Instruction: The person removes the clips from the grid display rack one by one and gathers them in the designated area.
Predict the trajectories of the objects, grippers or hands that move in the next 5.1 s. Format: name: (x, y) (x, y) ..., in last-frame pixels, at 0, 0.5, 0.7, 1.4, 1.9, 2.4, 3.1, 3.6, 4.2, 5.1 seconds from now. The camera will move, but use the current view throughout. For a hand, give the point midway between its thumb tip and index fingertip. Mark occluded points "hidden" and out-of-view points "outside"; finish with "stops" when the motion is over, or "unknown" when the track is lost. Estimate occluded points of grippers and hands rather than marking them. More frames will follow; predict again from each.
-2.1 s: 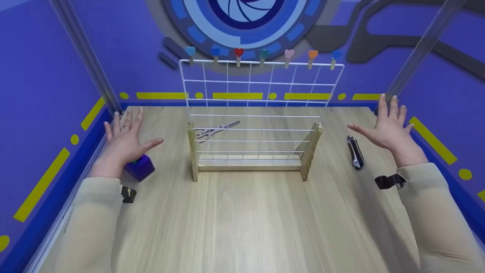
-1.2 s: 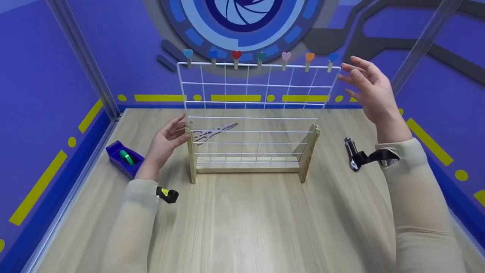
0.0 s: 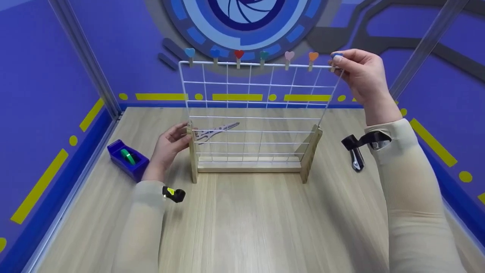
blue heart clip: (335, 60) (349, 52) (359, 49) (314, 127) (274, 168) (263, 191) (262, 195) stops
right hand: (334, 61) (350, 51) (360, 49) (316, 126) (277, 169) (265, 192) (264, 196) (266, 195) (277, 181) (330, 83)

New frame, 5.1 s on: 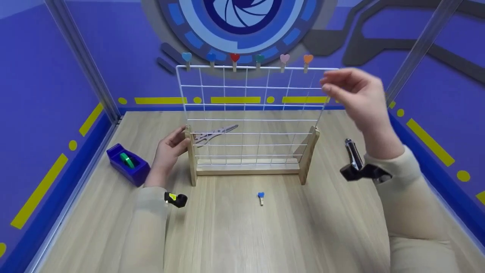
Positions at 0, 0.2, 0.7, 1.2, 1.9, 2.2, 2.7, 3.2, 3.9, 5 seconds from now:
orange heart clip: (308, 61) (308, 61) (308, 61) (307, 61) (311, 58) (317, 59) (310, 91) (293, 135) (273, 182) (267, 196)
right hand: (325, 85) (329, 63) (314, 56) (307, 64) (315, 58) (319, 62) (313, 93) (295, 137) (273, 182) (270, 197)

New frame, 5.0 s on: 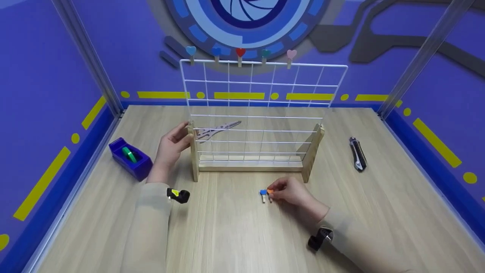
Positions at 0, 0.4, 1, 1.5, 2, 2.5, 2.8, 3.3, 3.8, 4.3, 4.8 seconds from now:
pink heart clip: (291, 57) (291, 57) (291, 57) (291, 57) (291, 57) (291, 57) (291, 57) (291, 57) (294, 53) (300, 65) (297, 97)
right hand: (272, 195) (272, 194) (284, 176) (302, 134) (317, 64) (296, 53) (292, 56) (291, 58) (297, 54) (305, 63) (300, 98)

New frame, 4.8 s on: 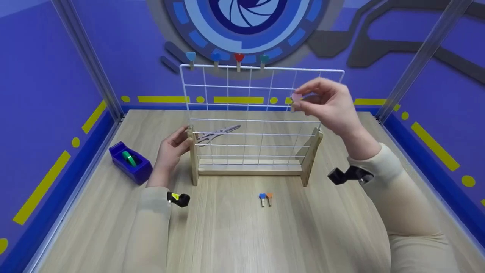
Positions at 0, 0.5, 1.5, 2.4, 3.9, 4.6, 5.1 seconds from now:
pink heart clip: (295, 101) (293, 141) (277, 198) stops
right hand: (298, 102) (294, 141) (280, 197) (278, 198) (287, 123) (276, 56) (265, 62)

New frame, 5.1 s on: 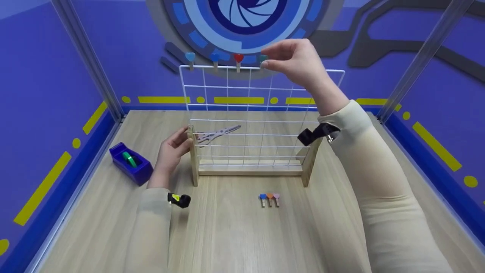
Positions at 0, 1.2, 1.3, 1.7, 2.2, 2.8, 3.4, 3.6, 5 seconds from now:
teal heart clip: (263, 61) (268, 60) (271, 63) (272, 95) (279, 131) (284, 164) (286, 191) (285, 196) (283, 197)
right hand: (264, 63) (271, 61) (272, 64) (273, 95) (280, 132) (285, 165) (288, 191) (287, 196) (288, 190)

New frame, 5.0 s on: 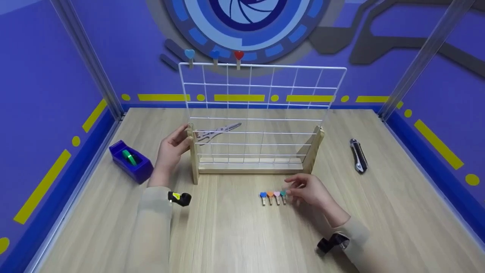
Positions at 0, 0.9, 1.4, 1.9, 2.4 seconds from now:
right hand: (289, 189) (279, 149) (269, 106) (256, 63) (243, 53)

